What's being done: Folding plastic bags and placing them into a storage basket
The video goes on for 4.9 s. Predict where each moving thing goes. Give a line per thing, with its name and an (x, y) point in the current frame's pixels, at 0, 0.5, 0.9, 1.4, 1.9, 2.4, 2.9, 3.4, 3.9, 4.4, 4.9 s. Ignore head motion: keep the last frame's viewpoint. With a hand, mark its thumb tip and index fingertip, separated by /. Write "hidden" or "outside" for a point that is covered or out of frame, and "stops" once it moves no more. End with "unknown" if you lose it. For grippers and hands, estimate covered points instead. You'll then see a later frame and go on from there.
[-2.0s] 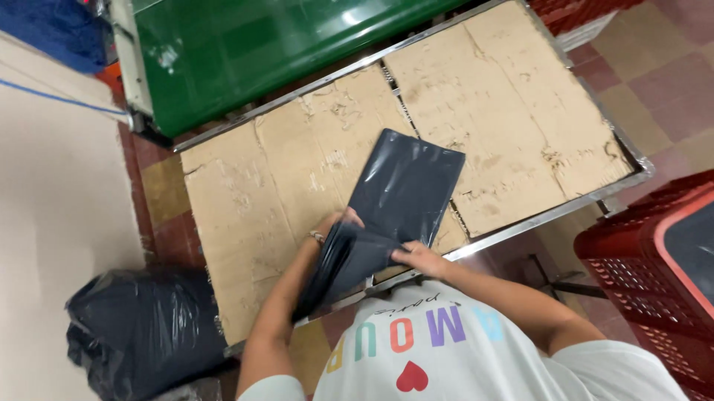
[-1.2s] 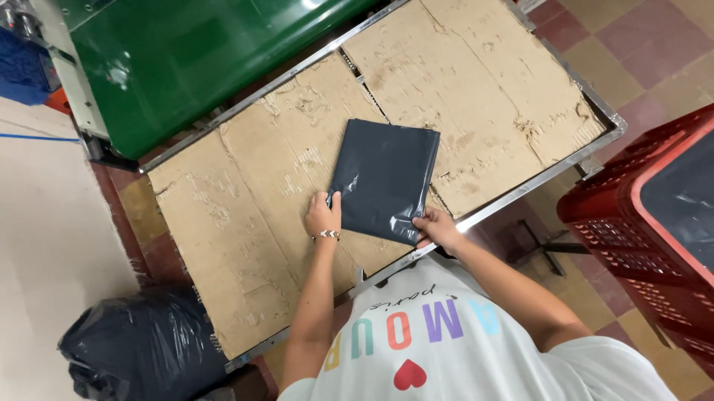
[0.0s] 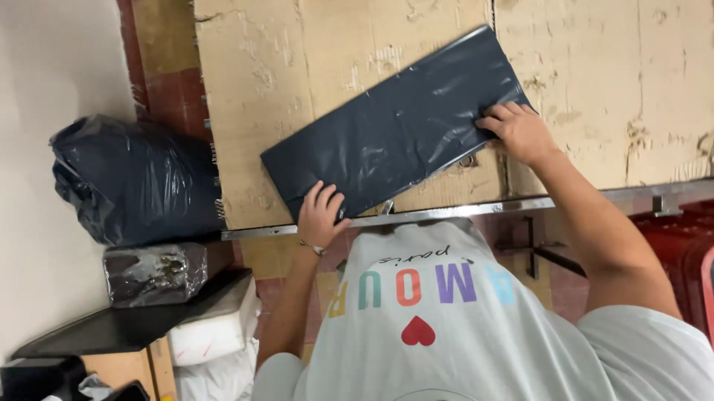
black plastic bag bundle: (396, 128) (374, 79) (363, 66) (369, 69) (383, 72) (401, 123) (404, 129) (450, 155) (478, 124) (550, 122) (621, 91)
left hand: (347, 212)/(337, 194) (249, 77)/(243, 82) (314, 97)/(279, 57) (292, 122)/(286, 121) (241, 75)/(236, 73) (312, 203)/(314, 211) (328, 222)/(324, 212) (401, 155)/(402, 166) (402, 120)/(391, 125) (498, 121)/(491, 111) (484, 126)/(484, 118)
right hand: (485, 145)/(485, 127) outside (391, 32)/outside (413, 6)/outside outside (497, 125)/(500, 127) (470, 148)/(471, 144) (427, 199)/(421, 196) (472, 177)/(471, 169) (524, 143)/(528, 139) (638, 96)/(659, 92)

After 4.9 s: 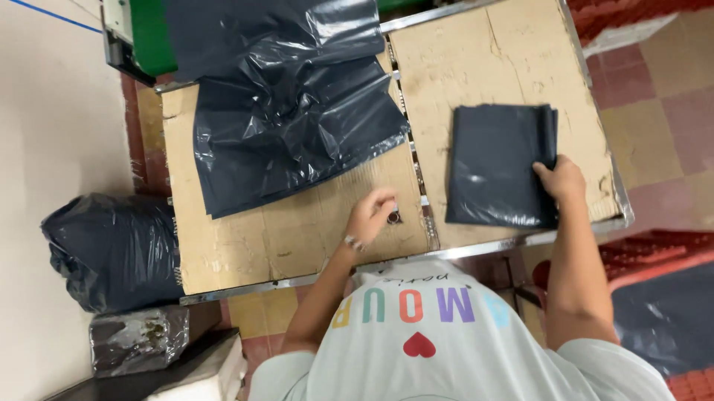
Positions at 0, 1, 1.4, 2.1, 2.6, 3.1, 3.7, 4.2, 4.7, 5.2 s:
black plastic bag bundle: (288, 84) (278, 94) (289, 121) (292, 213) (287, 159) (297, 114) (307, 148) (310, 152) (302, 161) (309, 165)
left hand: (392, 202)/(393, 194) (356, 209)/(358, 204) (236, 211)/(246, 206) (121, 330)/(118, 300) (113, 177)/(120, 179) (209, 210)/(199, 211) (220, 261)/(226, 259) (229, 258)/(231, 257) (299, 213)/(291, 195) (305, 157)/(292, 132)
right hand: (537, 161)/(554, 157) (337, 125)/(328, 112) (414, 149)/(419, 134) (510, 252)/(508, 231) (434, 108)/(433, 105) (408, 163)/(431, 145) (430, 210)/(437, 201) (432, 210)/(438, 209) (328, 222)/(324, 198) (313, 132)/(308, 107)

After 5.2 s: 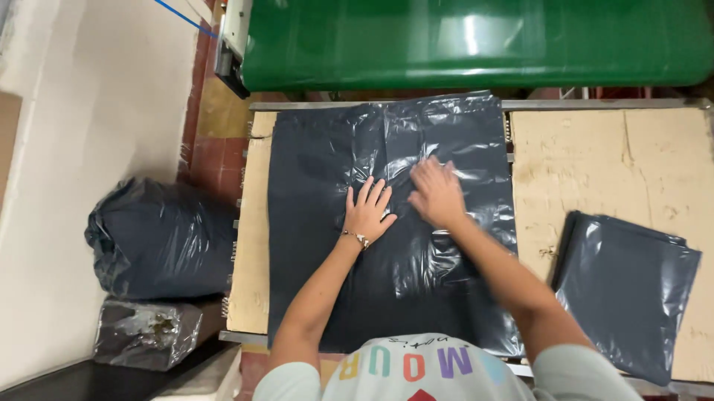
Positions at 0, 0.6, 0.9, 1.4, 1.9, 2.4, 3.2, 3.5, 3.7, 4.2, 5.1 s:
black plastic bag bundle: (393, 223) (391, 228) (396, 250) (396, 259) (401, 256) (415, 253) (409, 262) (408, 257) (408, 258) (412, 257) (456, 268)
left hand: (396, 219)/(390, 190) (382, 200)/(376, 173) (326, 195)/(315, 174) (274, 200)/(272, 186) (314, 183)/(322, 171) (295, 203)/(284, 204) (387, 296)/(383, 267) (367, 257)/(354, 234) (397, 256)/(391, 225) (341, 307)/(338, 300) (396, 256)/(388, 257)
right hand: (411, 195)/(414, 169) (469, 129)/(478, 119) (492, 196)/(487, 195) (507, 214)/(494, 213) (477, 185)/(469, 170) (527, 204)/(530, 201) (395, 305)/(399, 272) (442, 259)/(458, 232) (407, 251)/(417, 221) (373, 321)/(372, 287) (452, 325)/(454, 318)

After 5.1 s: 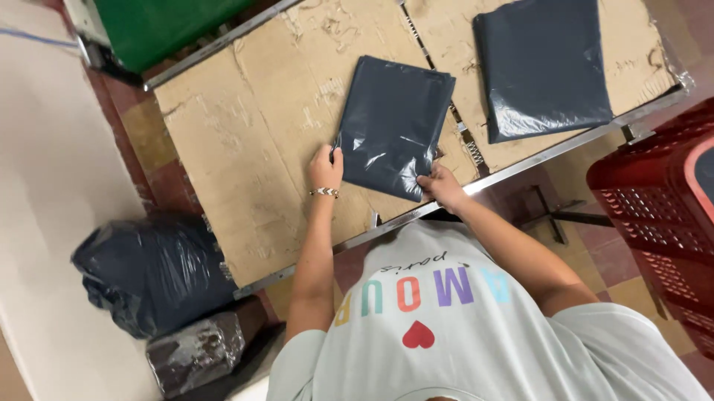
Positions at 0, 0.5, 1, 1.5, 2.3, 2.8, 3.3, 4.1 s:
black plastic bag bundle: (394, 127) (390, 133) (492, 40) (505, 61) (632, 3) outside outside outside
left hand: (340, 148)/(333, 153) (357, 130)/(350, 123) (451, 70)/(437, 62) (483, 73)/(463, 69) (612, 9)/outside outside outside outside
right hand: (416, 178)/(415, 171) (409, 177)/(409, 173) (554, 73)/(557, 75) (565, 68)/(568, 74) outside outside outside outside

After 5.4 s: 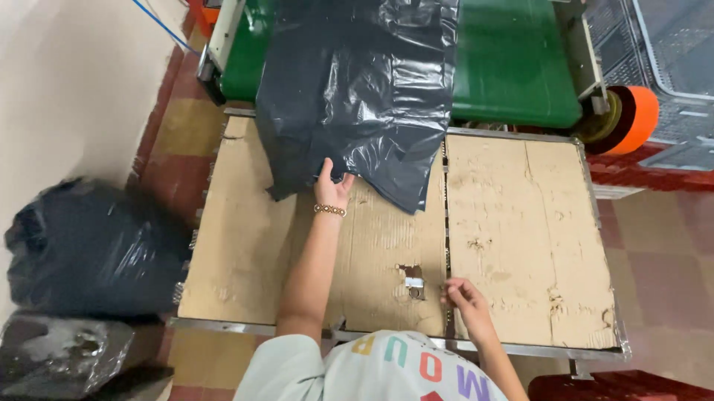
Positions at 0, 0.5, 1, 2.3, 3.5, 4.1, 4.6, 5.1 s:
black plastic bag bundle: (359, 89) (364, 180) (364, 205) (375, 190) (372, 214) (377, 219) (382, 197) (379, 200)
left hand: (330, 156)/(332, 159) (295, 280)/(302, 281) (262, 310)/(268, 309) (267, 273)/(247, 272) (374, 272)/(374, 246) (359, 127)/(362, 129) (364, 94)/(353, 97) (369, 97)/(357, 98)
right hand: (452, 286)/(445, 283) (433, 244)/(429, 239) (444, 292)/(461, 264) (468, 268)/(480, 270) (440, 233)/(449, 210) (388, 149)/(391, 128) (373, 128)/(388, 120) (382, 157)/(392, 140)

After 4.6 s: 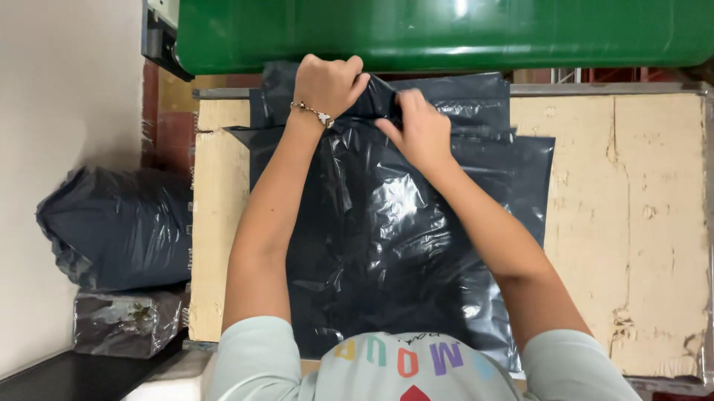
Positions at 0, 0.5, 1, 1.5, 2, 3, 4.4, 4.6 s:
black plastic bag bundle: (396, 223) (393, 220) (400, 210) (397, 206) (393, 203) (393, 251) (396, 274) (395, 279)
left hand: (365, 73)/(349, 80) (370, 83)/(350, 92) (342, 78)/(338, 71) (369, 201)/(367, 164) (374, 191)/(371, 163) (240, 197)/(241, 178) (281, 317)/(282, 325) (283, 326)/(285, 333)
right hand: (380, 125)/(401, 113) (398, 148)/(411, 123) (516, 68)/(514, 47) (415, 217)/(417, 201) (470, 114)/(510, 96) (506, 207)/(500, 207) (465, 323)/(470, 326) (462, 333)/(467, 334)

